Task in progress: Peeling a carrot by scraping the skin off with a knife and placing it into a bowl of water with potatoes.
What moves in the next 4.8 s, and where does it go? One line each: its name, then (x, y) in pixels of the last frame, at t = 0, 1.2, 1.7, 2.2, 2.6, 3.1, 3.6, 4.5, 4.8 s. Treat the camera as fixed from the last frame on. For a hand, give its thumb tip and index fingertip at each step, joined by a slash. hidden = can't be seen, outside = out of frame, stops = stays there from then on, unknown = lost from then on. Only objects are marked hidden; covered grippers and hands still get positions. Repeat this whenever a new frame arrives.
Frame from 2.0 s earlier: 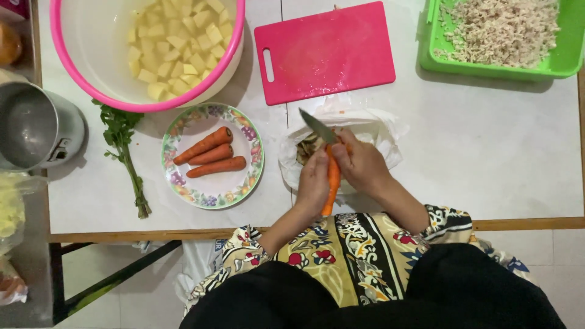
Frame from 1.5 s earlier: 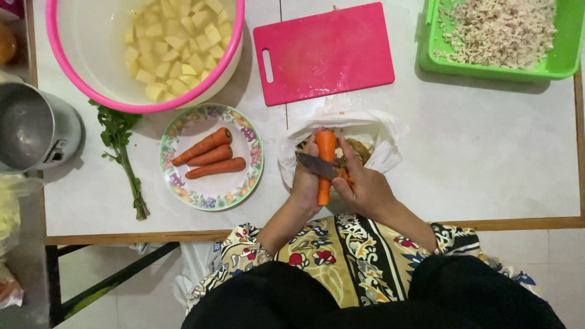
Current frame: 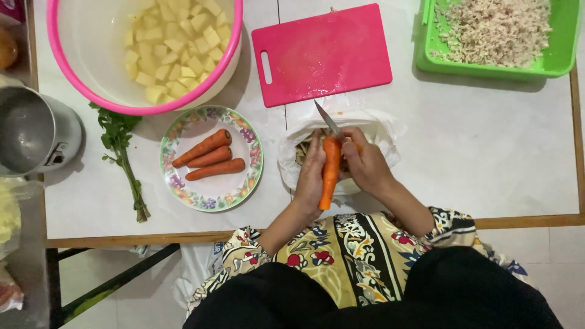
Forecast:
kitchen knife with white handle: (340, 136) (339, 150) (332, 159) (339, 135) (330, 185) (331, 157) (328, 159) (321, 162) (327, 155)
left hand: (324, 150)/(318, 129) (325, 146)/(330, 135) (327, 144)/(337, 136) (331, 156)/(331, 144) (310, 140)/(324, 124) (319, 149)/(328, 130) (316, 151)/(326, 132) (317, 138)/(327, 124) (321, 141)/(331, 129)
right hand: (344, 143)/(336, 136) (338, 159)/(347, 117) (329, 166)/(338, 126) (339, 141)/(336, 136) (332, 194)/(341, 145) (332, 165)/(337, 128) (325, 163)/(327, 136) (319, 169)/(330, 124) (328, 166)/(333, 127)

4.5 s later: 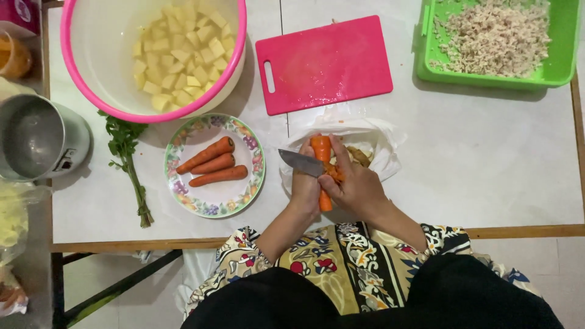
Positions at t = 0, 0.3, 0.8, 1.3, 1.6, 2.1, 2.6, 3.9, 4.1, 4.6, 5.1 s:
kitchen knife with white handle: (322, 169) (327, 162) (332, 163) (330, 184) (331, 155) (338, 148) (329, 159) (344, 171) (345, 167) (357, 174) (344, 178)
thick orange carrot: (324, 173) (330, 177) (332, 182) (324, 171) (334, 184) (336, 188) (334, 185) (309, 176) (311, 178) (318, 185) (308, 200)
left hand: (318, 145)/(328, 132) (322, 149)/(332, 136) (326, 162)/(338, 148) (305, 144)/(321, 131) (325, 156)/(335, 145) (326, 161)/(337, 153) (323, 161)/(337, 166) (308, 140)/(299, 139) (311, 145)/(300, 144) (317, 151)/(307, 151) (299, 165)/(289, 164)
right hand: (320, 176)/(331, 132) (328, 173)/(334, 135) (329, 167)/(333, 140) (331, 192)/(334, 148) (330, 165)/(331, 136) (334, 159)/(335, 147) (325, 167)/(331, 147) (333, 181)/(329, 150) (343, 160)/(338, 150) (345, 146)/(343, 140) (355, 149)/(350, 143)

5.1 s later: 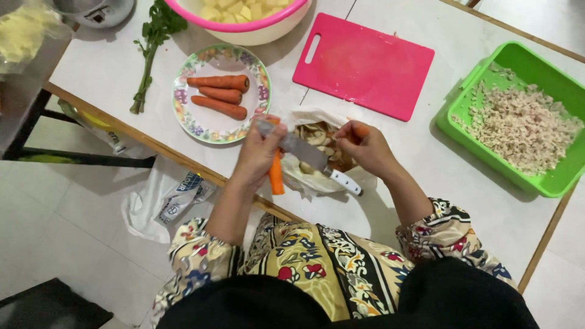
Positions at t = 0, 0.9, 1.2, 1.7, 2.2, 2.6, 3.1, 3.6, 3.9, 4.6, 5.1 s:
kitchen knife with white handle: (314, 159) (290, 189) (293, 177) (349, 133) (353, 143) (346, 152) (339, 149) (331, 146) (319, 142) (315, 158) (338, 176)
thick orange carrot: (274, 159) (245, 183) (250, 167) (222, 34) (224, 9) outside outside outside outside stops
left hand: (284, 124)/(276, 120) (246, 148)/(245, 146) (254, 132)/(253, 130) (223, 19)/outside outside outside outside outside/(234, 2) outside outside/(249, 0) (224, 106)/(227, 98)
right hand: (340, 145)/(339, 137) (335, 156)/(330, 151) (324, 165)/(322, 153) (332, 148)/(348, 127) (337, 155)/(363, 136) (330, 156)/(346, 144) unknown

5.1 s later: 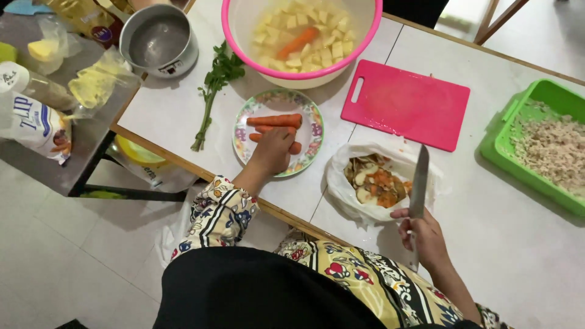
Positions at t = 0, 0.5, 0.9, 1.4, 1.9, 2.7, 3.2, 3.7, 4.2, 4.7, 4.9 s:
kitchen knife with white handle: (416, 208) (394, 190) (387, 194) (384, 202) (418, 215) (410, 209) (402, 193) (415, 195) (414, 186) (403, 193) (415, 197)
slender orange carrot: (276, 143) (313, 153) (353, 180) (352, 184) (380, 192) (375, 193) (372, 183) (356, 167) (368, 184) (351, 172) (365, 179)
left hand: (286, 149)/(290, 142) (330, 152)/(313, 139) (374, 165)/(364, 168) (373, 168)/(364, 171) (401, 198)/(391, 186) (397, 200)/(378, 195) (385, 196)/(382, 178) (348, 175)/(341, 165) (362, 194)/(357, 180) (347, 180)/(352, 177) (365, 179)/(376, 179)
right hand: (410, 223)/(394, 212) (392, 199)/(408, 173) (401, 184)/(402, 189) (406, 186)/(404, 169) (418, 196)/(400, 178) (410, 193)/(384, 187) (409, 179)/(392, 187) (424, 179)/(410, 183) (428, 171)/(392, 180) (408, 175)/(394, 172) (408, 212)/(410, 211)

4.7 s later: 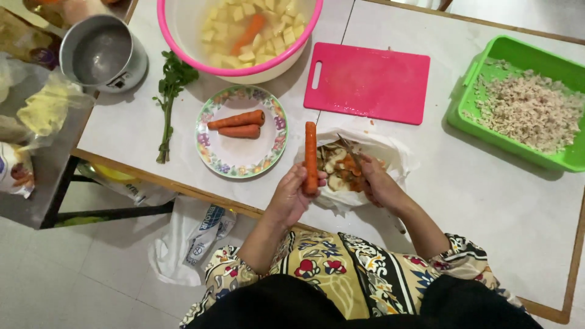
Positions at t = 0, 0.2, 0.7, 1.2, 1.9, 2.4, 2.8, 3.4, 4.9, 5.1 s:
kitchen knife with white handle: (364, 174) (375, 176) (351, 196) (335, 185) (346, 194) (350, 186) (360, 166) (362, 158) (360, 154) (347, 175)
slender orange carrot: (311, 158) (323, 164) (338, 153) (330, 145) (339, 150) (346, 147) (354, 159) (355, 163) (352, 180) (349, 171)
left hand: (304, 167)/(311, 164) (320, 165)/(332, 163) (336, 161)/(344, 144) (325, 149)/(329, 131) (338, 153)/(342, 131) (344, 149)/(346, 127) (347, 165)/(356, 149) (349, 165)/(354, 147) (342, 183)/(347, 169) (344, 170)/(359, 167)
right hand: (364, 156)/(355, 153) (370, 193)/(371, 191) (352, 205)/(350, 169) (333, 194)/(338, 158) (349, 200)/(350, 160) (353, 193)/(356, 153) (357, 174)/(364, 135) (362, 164)/(372, 126) (359, 164)/(375, 129) (347, 183)/(361, 142)

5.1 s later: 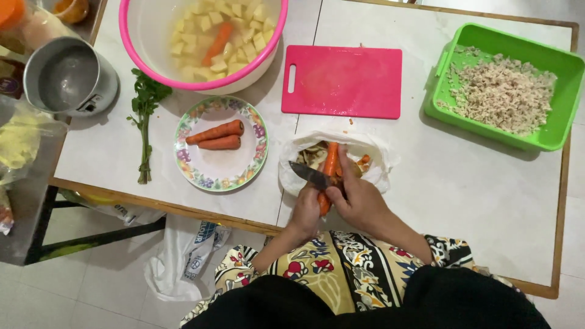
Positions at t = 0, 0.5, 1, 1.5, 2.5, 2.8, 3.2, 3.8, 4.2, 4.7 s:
kitchen knife with white handle: (327, 182) (333, 167) (349, 144) (339, 168) (343, 149) (343, 148) (351, 146) (343, 154) (344, 149) (335, 160)
slender orange carrot: (328, 178) (330, 183) (334, 190) (333, 173) (337, 185) (335, 188) (326, 177) (334, 169) (335, 186) (332, 181)
left hand: (324, 178)/(338, 173) (323, 185)/(333, 186) (327, 195)/(329, 169) (326, 177)/(331, 157) (333, 191)/(336, 169) (331, 197)/(333, 170) (326, 181)/(325, 159) (328, 167)/(340, 152) (331, 180)/(340, 165) (327, 181)/(334, 165)
right hand: (328, 190)/(339, 148) (328, 174)/(336, 145) (349, 146)/(344, 150) (336, 178)/(347, 141) (341, 153)/(344, 132) (337, 150)/(339, 150) (348, 150)/(344, 146) (340, 161)/(355, 126) (343, 155)/(351, 125) (329, 169)/(338, 139)

